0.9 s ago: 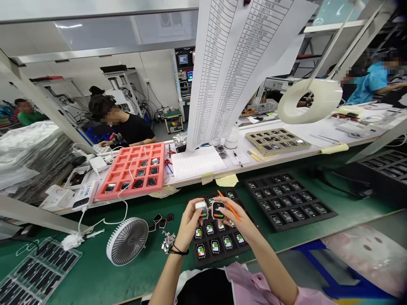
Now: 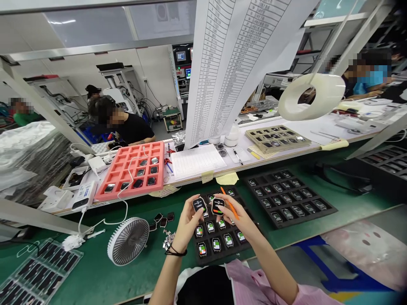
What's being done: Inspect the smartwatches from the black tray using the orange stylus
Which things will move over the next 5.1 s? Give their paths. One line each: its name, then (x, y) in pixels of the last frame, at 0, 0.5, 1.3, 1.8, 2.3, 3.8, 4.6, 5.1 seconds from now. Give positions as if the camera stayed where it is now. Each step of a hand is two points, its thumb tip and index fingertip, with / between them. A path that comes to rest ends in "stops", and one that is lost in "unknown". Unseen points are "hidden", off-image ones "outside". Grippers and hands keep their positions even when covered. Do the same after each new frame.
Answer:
smartwatch: (199, 205) (197, 206) (198, 207) (199, 212) (198, 214) (200, 209) stops
left hand: (202, 207)/(200, 196) (196, 203)/(198, 196) (201, 207)/(200, 199) (199, 207)/(201, 203) (199, 206)/(202, 205) (205, 213)/(201, 199) stops

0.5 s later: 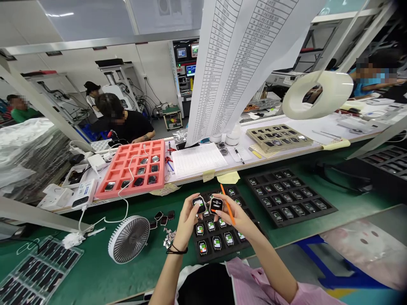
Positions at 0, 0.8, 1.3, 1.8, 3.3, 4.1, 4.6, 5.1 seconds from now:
smartwatch: (199, 205) (200, 207) (201, 211) (200, 213) (202, 208) stops
smartwatch: (216, 205) (217, 208) (219, 211) (220, 210) (219, 206) (218, 205) (221, 205) (225, 207)
left hand: (198, 203)/(199, 195) (204, 206)/(202, 198) (201, 206)/(203, 203) (201, 206)/(204, 205) (207, 213)/(203, 199) (203, 210)/(201, 197) (206, 213)/(203, 197) (207, 212)/(203, 200)
right hand: (216, 211)/(212, 197) (216, 208)/(212, 200) (219, 204)/(213, 202) (222, 201)/(214, 200) (216, 209)/(213, 199) (217, 210)/(214, 197) (220, 203)/(216, 196) (222, 201)/(218, 200)

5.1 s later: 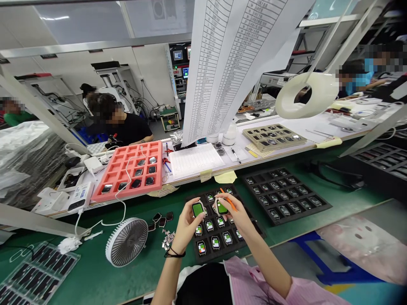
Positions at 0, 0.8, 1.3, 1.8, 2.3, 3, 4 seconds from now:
orange stylus: (228, 200) (222, 208) (224, 217) (222, 212) (223, 208) (242, 217) (237, 215)
smartwatch: (198, 208) (208, 215) (205, 220) (203, 217) (204, 213) (200, 208) (202, 206)
smartwatch: (222, 206) (213, 214) (212, 217) (211, 215) (212, 210) (205, 205) (206, 202)
left hand: (204, 211)/(200, 199) (207, 218)/(216, 203) (214, 223)/(214, 207) (216, 222)/(214, 205) (217, 216)/(214, 200) (210, 212)/(204, 194) (210, 209)/(206, 193)
right hand: (218, 199)/(215, 199) (212, 205)/(205, 199) (212, 221)/(203, 209) (211, 217)/(205, 207) (215, 207)/(206, 196) (243, 203)/(222, 217) (232, 202)/(216, 218)

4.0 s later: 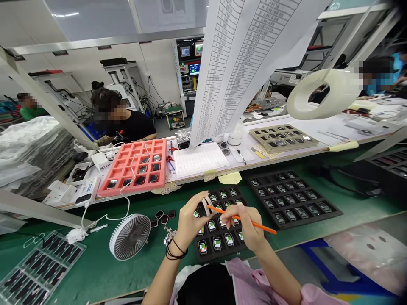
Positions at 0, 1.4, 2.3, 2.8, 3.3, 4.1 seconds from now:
orange stylus: (242, 219) (228, 194) (224, 198) (228, 193) (238, 196) (270, 203)
smartwatch: (205, 207) hidden (195, 198) stops
smartwatch: hidden (214, 196) (214, 196) (214, 194) (214, 192) (232, 193)
smartwatch: (223, 194) (223, 194) (223, 192) (224, 191) (232, 193) (255, 199)
left hand: (214, 211)/(210, 194) (204, 199)/(207, 193) (216, 199)/(214, 193) (212, 190)/(215, 192) (215, 188)/(215, 188) (234, 191)/(233, 186)
right hand: (238, 206)/(220, 221) (225, 188)/(224, 192) (219, 190)/(219, 187) (223, 186)/(220, 184) unknown

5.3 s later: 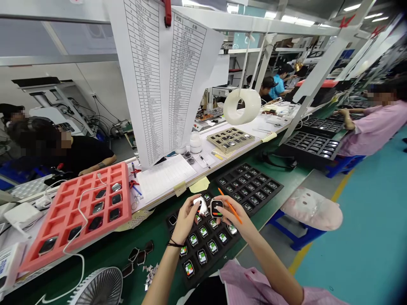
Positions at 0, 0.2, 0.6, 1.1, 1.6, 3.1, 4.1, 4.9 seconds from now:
left hand: (200, 201)/(202, 196) (201, 203)/(202, 197) (206, 213)/(200, 197) (202, 210)/(195, 195) (197, 204)/(197, 198) (202, 206)/(203, 205) (199, 205)/(198, 199) (200, 207)/(197, 195)

